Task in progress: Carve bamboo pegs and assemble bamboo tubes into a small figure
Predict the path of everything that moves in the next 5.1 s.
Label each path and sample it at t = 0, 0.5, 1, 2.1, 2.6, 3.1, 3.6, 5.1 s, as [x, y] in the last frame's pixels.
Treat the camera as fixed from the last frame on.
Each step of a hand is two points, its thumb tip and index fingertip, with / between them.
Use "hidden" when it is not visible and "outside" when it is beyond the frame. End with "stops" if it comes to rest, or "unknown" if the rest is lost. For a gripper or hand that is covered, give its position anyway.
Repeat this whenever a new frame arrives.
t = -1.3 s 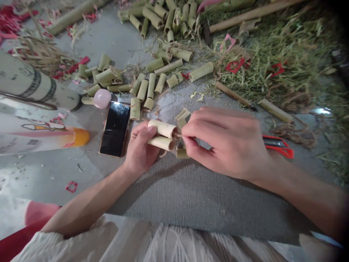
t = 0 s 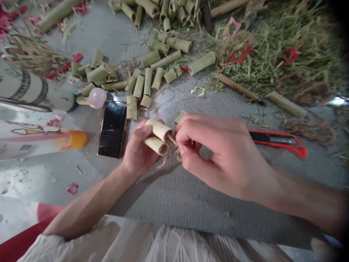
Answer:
bamboo tube figure strung with twine: [181, 142] [181, 141] [179, 144] [183, 153] [184, 152] [181, 149] [185, 154] [182, 159]
left hand: [153, 121]/[154, 134] [150, 121]/[153, 134] [152, 121]/[152, 137] [152, 125]/[154, 139] [154, 125]/[155, 139] [152, 124]/[150, 141] stops
right hand: [184, 147]/[192, 158] [179, 147]/[185, 162] [176, 152]/[183, 165] [189, 147]/[183, 145] [173, 143]/[182, 151] [168, 150]/[177, 156] [173, 147]/[186, 151] [167, 155]/[184, 156]

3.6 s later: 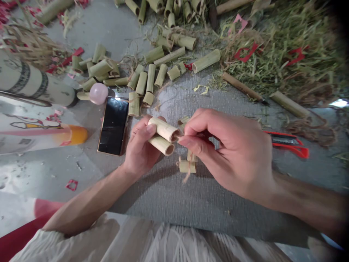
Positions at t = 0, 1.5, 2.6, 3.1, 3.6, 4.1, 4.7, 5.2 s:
pair of pale bamboo tubes: [163, 136] [163, 136] [172, 148] [176, 156] [177, 155] [179, 158] stops
bamboo tube figure strung with twine: [188, 152] [185, 156] [189, 147] [196, 150] [196, 150] [195, 150] [192, 153] [192, 154]
left hand: [156, 120]/[151, 139] [154, 121]/[151, 139] [175, 152]/[180, 148] [179, 159]/[184, 161] [186, 161]/[188, 160] [187, 166]/[189, 165] [191, 172]/[189, 160] [190, 172]/[189, 160]
right hand: [177, 144]/[190, 148] [172, 151]/[188, 153] [185, 147]/[201, 160] [195, 156]/[200, 175] [194, 161]/[204, 181] [194, 162]/[203, 180] [195, 169]/[207, 184] [194, 170]/[210, 190]

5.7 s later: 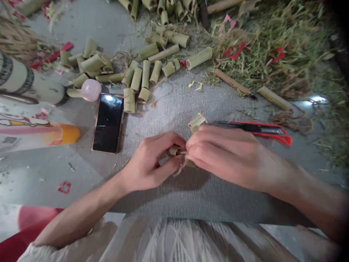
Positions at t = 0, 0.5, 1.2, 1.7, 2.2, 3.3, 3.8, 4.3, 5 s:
pair of pale bamboo tubes: [174, 151] [165, 150] [168, 150] [168, 146] [168, 144] [170, 147] [168, 148] [164, 146] [162, 146]
bamboo tube figure strung with twine: [192, 143] [191, 147] [192, 149] [191, 154] [190, 153] [190, 154] [190, 155] [191, 156] [188, 154]
left hand: [182, 155]/[184, 157] [180, 147]/[179, 156] [181, 151]/[183, 155] [182, 149]/[181, 149] [181, 150]/[180, 145] [180, 149]/[182, 152] [179, 151]/[181, 155] [176, 149]/[177, 152] [175, 148]/[177, 149]
right hand: [195, 155]/[199, 168] [191, 150]/[194, 165] [192, 142]/[189, 151] [190, 141]/[190, 149] [192, 146]/[190, 155] [193, 144]/[193, 155] [187, 141]/[185, 147] [188, 149]/[184, 152] [187, 147]/[182, 148]

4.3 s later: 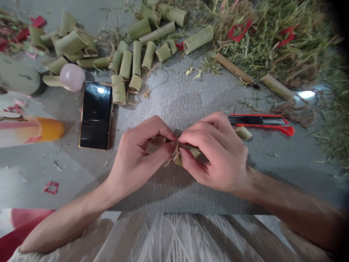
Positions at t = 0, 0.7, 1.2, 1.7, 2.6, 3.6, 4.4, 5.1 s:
pair of pale bamboo tubes: [159, 141] [157, 141] [158, 144] [163, 146] [165, 151] [167, 162] [154, 144] [162, 147]
bamboo tube figure strung with twine: [189, 151] [186, 149] [185, 150] [187, 148] [190, 151] [194, 148] [192, 148] [189, 142]
left hand: [173, 144]/[174, 148] [171, 143]/[173, 144] [174, 143]/[175, 147] [172, 145]/[178, 151] [169, 154]/[177, 157] [173, 141]/[173, 158] [164, 144]/[170, 140] unknown
right hand: [186, 144]/[181, 147] [185, 142]/[179, 144] [182, 137]/[188, 146] [180, 136]/[199, 152] [187, 143]/[187, 152] [188, 153]/[190, 163] [182, 130]/[183, 139] [195, 128]/[192, 128]

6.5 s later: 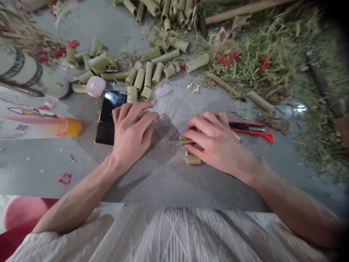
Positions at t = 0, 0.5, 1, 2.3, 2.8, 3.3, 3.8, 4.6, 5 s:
bamboo tube figure strung with twine: [191, 144] [202, 141] [206, 123] [206, 116] [208, 126] [212, 140] [203, 150] [209, 143] [201, 155]
left hand: [152, 123]/[163, 121] [180, 142]/[180, 143] [187, 136]/[187, 134] [182, 138]/[186, 139] [181, 134]/[183, 140] [182, 139]/[183, 142] [197, 149]/[197, 151] [184, 134]/[181, 136] [193, 140]/[186, 136]
right hand: [186, 141]/[187, 140] [197, 140]/[194, 140] [207, 124]/[197, 126] [202, 130]/[201, 135] [211, 122]/[215, 118] [219, 128]/[232, 121] [198, 144]/[194, 150] [225, 123]/[223, 127] [208, 135]/[206, 139]

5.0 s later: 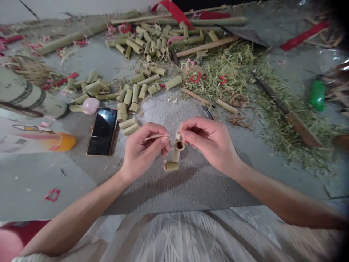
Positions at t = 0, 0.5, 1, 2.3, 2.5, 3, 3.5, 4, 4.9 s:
bamboo tube figure strung with twine: [177, 150] [182, 156] [182, 150] [178, 155] [184, 151] [188, 151] [186, 147] [184, 142] [179, 134]
left hand: [169, 138]/[164, 136] [180, 144]/[167, 131] [179, 148]/[172, 132] [172, 135]/[170, 135] [176, 139]/[171, 135] [181, 144]/[177, 142] [175, 137]/[173, 142] [171, 133]/[170, 138] [161, 128]/[160, 132]
right hand: [179, 132]/[180, 137] [179, 139]/[178, 143] [177, 143]/[177, 146] [185, 140]/[181, 147] [185, 140]/[180, 146] [183, 141]/[180, 147] [188, 138]/[183, 144] [191, 130]/[188, 136] [193, 125]/[193, 129]

